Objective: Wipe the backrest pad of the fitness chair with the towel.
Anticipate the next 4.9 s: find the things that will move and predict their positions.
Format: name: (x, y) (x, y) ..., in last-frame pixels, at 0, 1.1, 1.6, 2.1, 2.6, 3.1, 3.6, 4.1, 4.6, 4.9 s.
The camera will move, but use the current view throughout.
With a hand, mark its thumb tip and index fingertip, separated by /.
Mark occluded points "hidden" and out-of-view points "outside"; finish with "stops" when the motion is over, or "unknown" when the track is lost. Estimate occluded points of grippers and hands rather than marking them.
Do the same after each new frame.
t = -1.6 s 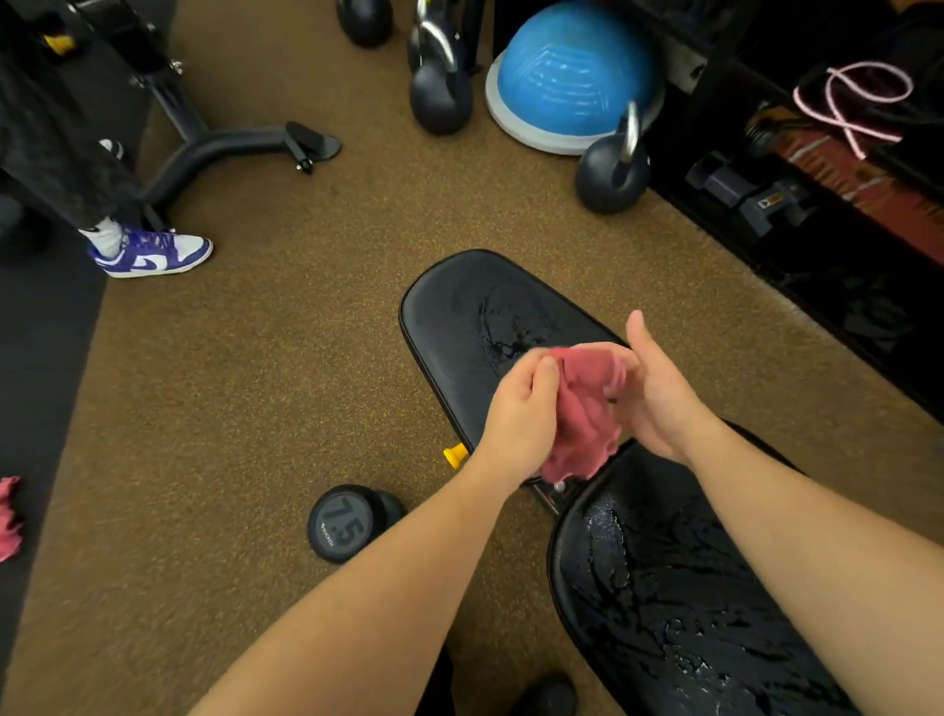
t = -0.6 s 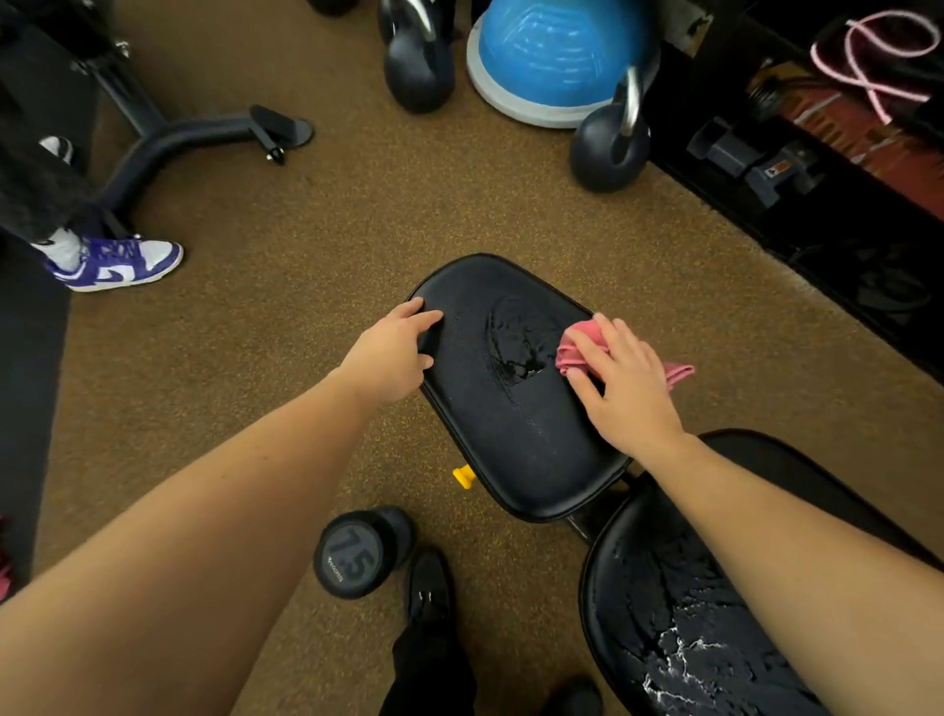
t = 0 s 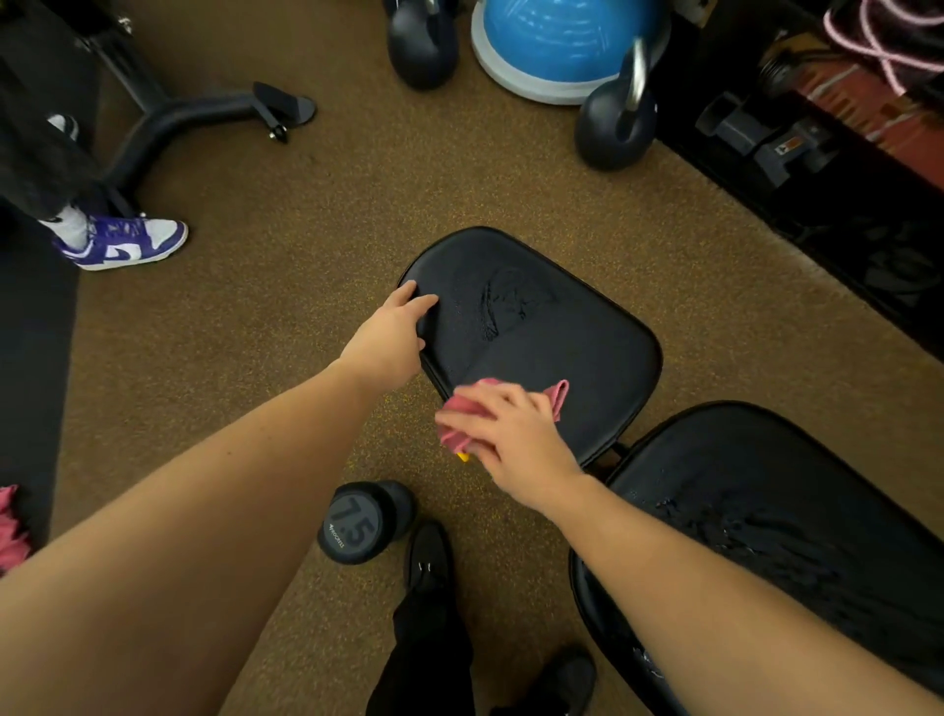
pink towel: (491, 410) (522, 434) (576, 327) (565, 301) (467, 387) (454, 351) (439, 253) (491, 252) (481, 251) (442, 278)
left hand: (416, 341)/(431, 292) (414, 347)/(436, 295) (412, 330)/(424, 277) (413, 330)/(419, 263) (384, 317)/(407, 274) (403, 280)/(414, 279) (419, 207)/(440, 223) (514, 239)/(530, 259) (510, 287)/(529, 254) (466, 305)/(483, 276)
right hand: (465, 445)/(435, 416) (481, 448)/(461, 416) (570, 292)/(577, 285) (553, 321)/(555, 283) (458, 410)/(444, 370) (468, 331)/(460, 318) (472, 213)/(472, 192) (583, 307)/(573, 285) (595, 323)/(580, 284) (594, 326)/(586, 291)

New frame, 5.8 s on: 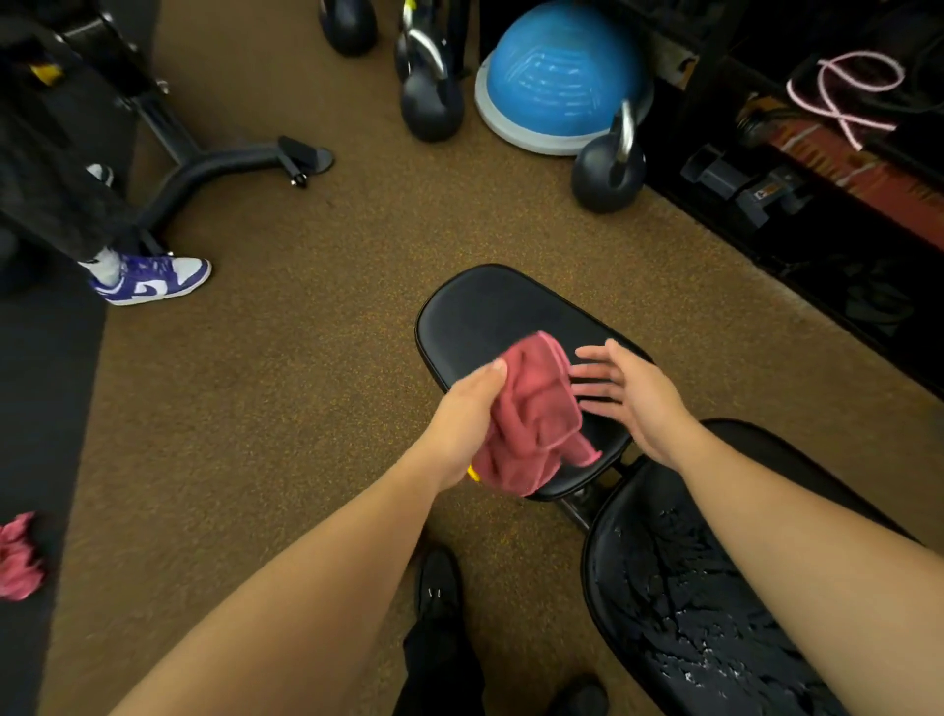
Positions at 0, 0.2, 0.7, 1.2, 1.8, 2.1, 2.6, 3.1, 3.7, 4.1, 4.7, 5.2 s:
pink towel: (534, 415) (529, 355) (599, 317) (501, 335) (529, 325) (558, 314) (488, 278) (449, 362) (517, 458) (617, 385) (583, 447) (577, 362)
left hand: (506, 361)/(531, 376) (495, 320)/(530, 335) (520, 307)/(511, 283) (413, 338)/(424, 318) (415, 346)/(415, 312) (425, 344)/(419, 303) (406, 325)/(413, 306) (411, 305)/(412, 290) (441, 333)/(422, 294) (453, 353)/(435, 309) (469, 384)/(462, 338) (429, 355)/(426, 317)
right hand: (605, 343)/(574, 356) (570, 338)/(533, 349) (594, 294)/(620, 273) (494, 355)/(490, 308) (538, 318)/(526, 306) (543, 331)/(546, 294) (475, 290)/(471, 257) (435, 389)/(414, 374) (505, 496)/(503, 504) (637, 376)/(610, 385) (586, 479)/(561, 434) (607, 357)/(597, 334)

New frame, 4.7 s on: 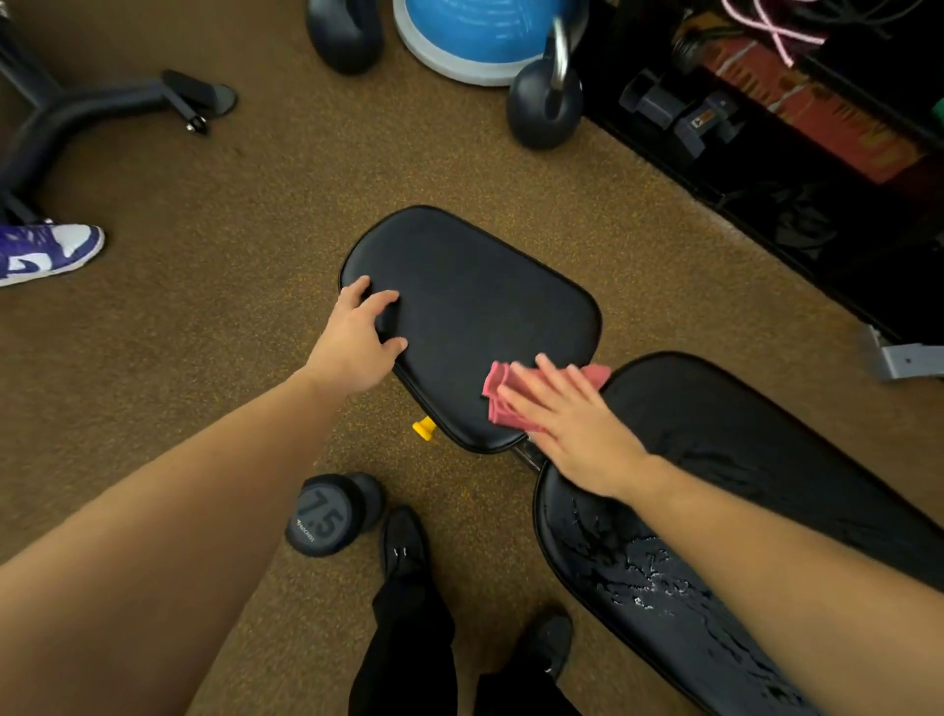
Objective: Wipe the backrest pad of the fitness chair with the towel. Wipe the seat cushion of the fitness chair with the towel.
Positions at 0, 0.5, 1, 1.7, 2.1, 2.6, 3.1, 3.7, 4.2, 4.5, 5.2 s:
pink towel: (528, 394) (513, 305) (512, 325) (541, 294) (547, 285) (422, 215) (406, 311) (495, 418) (563, 283) (528, 371) (565, 380)
left hand: (403, 340)/(392, 290) (355, 312)/(349, 270) (335, 309)/(333, 273) (347, 319)/(336, 278) (338, 275)/(336, 264) (319, 276)/(344, 266) (288, 259)/(311, 257) (360, 298)/(339, 278) (366, 299)/(340, 275) (352, 289)/(329, 272) (508, 314)/(522, 320)
right hand: (532, 426)/(505, 384) (543, 297)/(532, 273) (480, 345)/(465, 307) (559, 268)/(549, 255) (534, 292)/(551, 258) (408, 219)/(398, 195) (379, 375)/(388, 387) (505, 463)/(488, 480) (578, 303)/(552, 276) (507, 404)/(481, 373) (594, 349)/(580, 330)

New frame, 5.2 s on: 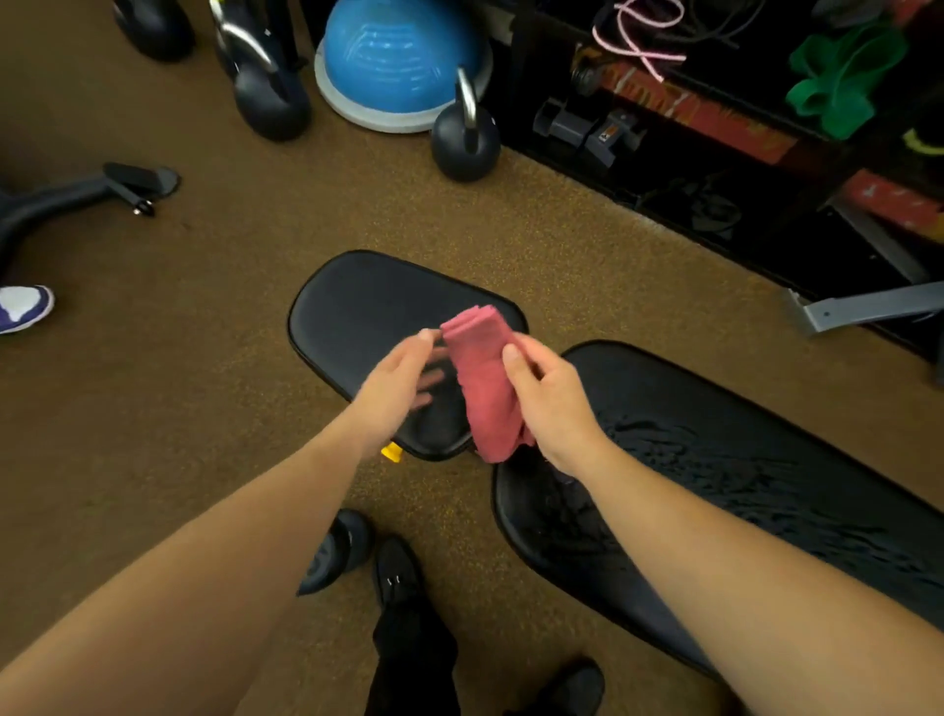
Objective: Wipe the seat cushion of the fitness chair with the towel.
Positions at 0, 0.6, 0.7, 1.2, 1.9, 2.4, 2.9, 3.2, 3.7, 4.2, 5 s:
pink towel: (487, 378) (611, 311) (646, 323) (635, 371) (570, 400) (581, 385) (787, 358) (717, 394) (632, 369) (745, 371) (750, 422)
left hand: (430, 331)/(448, 333) (622, 302)/(616, 295) (642, 340)/(628, 332) (623, 383)/(644, 354) (561, 418)/(555, 379) (570, 371)/(578, 384) (590, 365)/(601, 335) (580, 380)/(604, 338) (546, 334)/(553, 315) (607, 345)/(621, 326) (627, 364)/(652, 338)
right hand: (506, 347)/(491, 334) (706, 366)/(688, 357) (704, 399)/(691, 377) (717, 412)/(699, 379) (699, 424)/(677, 398) (688, 394)/(669, 377) (788, 373)/(784, 357) (716, 405)/(712, 368) (614, 376)/(602, 342) (757, 385)/(747, 345) (752, 440)/(737, 393)

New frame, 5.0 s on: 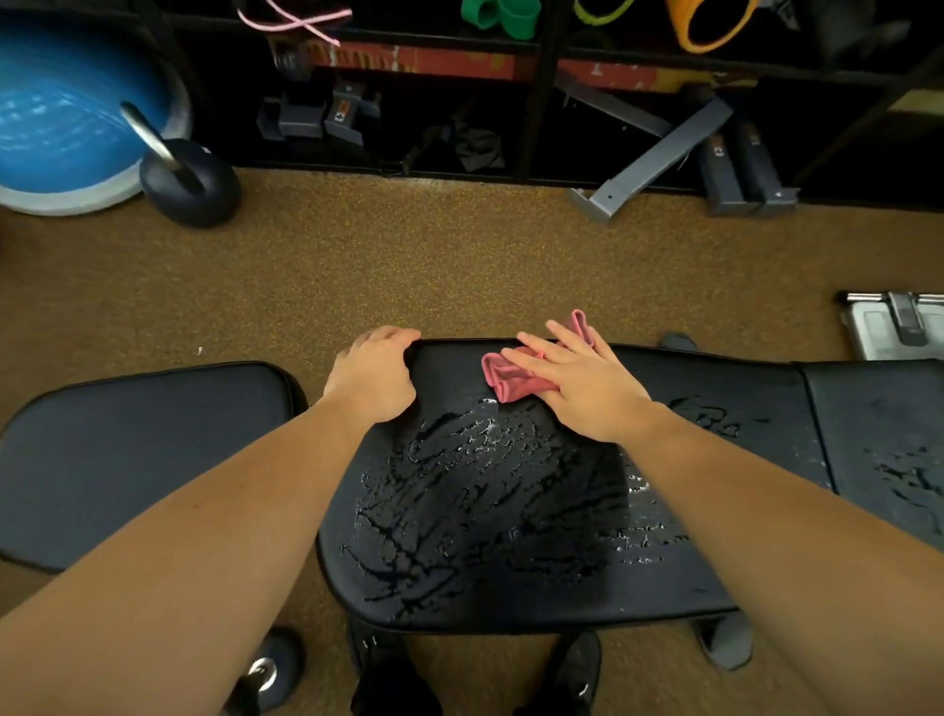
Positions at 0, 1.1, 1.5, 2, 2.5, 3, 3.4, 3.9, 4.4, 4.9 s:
pink towel: (531, 366) (653, 372) (732, 378) (708, 366) (549, 355) (434, 357) (391, 381) (379, 324) (383, 359) (344, 403)
left hand: (400, 368)/(416, 327) (570, 362)/(572, 330) (570, 359)/(573, 328) (508, 331)/(507, 305) (376, 368)/(380, 343) (330, 406)/(346, 379) (305, 410)/(322, 390) (314, 398)/(328, 389) (317, 399)/(331, 386) (285, 403)/(301, 391)
right hand: (541, 382)/(507, 345) (646, 389)/(625, 349) (750, 390)/(718, 345) (713, 377)/(688, 340) (539, 366)/(516, 329) (423, 368)/(399, 335) (393, 396)/(359, 387) (384, 329)/(380, 320) (392, 371)/(382, 339) (356, 451)/(345, 410)

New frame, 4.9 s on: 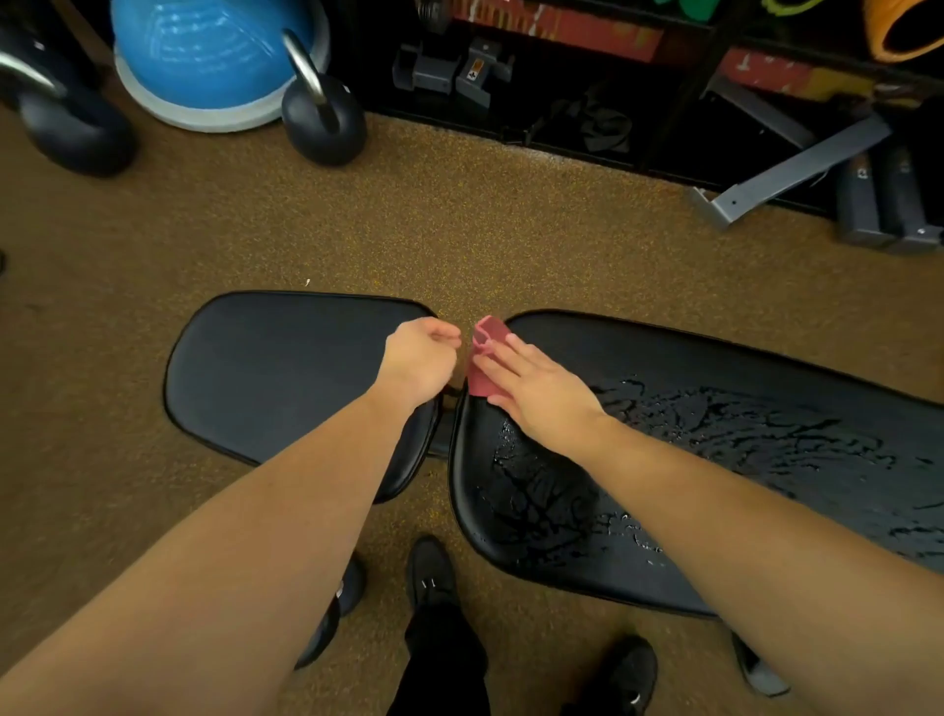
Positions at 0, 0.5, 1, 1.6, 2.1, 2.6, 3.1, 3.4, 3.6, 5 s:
pink towel: (490, 357) (468, 491) (515, 579) (493, 458) (522, 551) (636, 590) (691, 609) (610, 569) (637, 577) (809, 614)
left hand: (443, 346)/(463, 338) (476, 398)/(486, 375) (465, 430)/(473, 396) (410, 490)/(423, 448) (468, 474)/(462, 427) (488, 512)/(481, 424) (562, 570)/(518, 446) (566, 573)/(484, 451) (562, 573)/(480, 452) (670, 621)/(696, 585)
right hand: (495, 404)/(487, 364) (485, 515)/(458, 480) (550, 602)/(508, 595) (499, 482)/(487, 450) (527, 607)/(497, 577) (658, 640)/(612, 609) (689, 650)/(673, 604) (600, 617)/(593, 564) (638, 625)/(630, 576) (794, 653)/(795, 603)

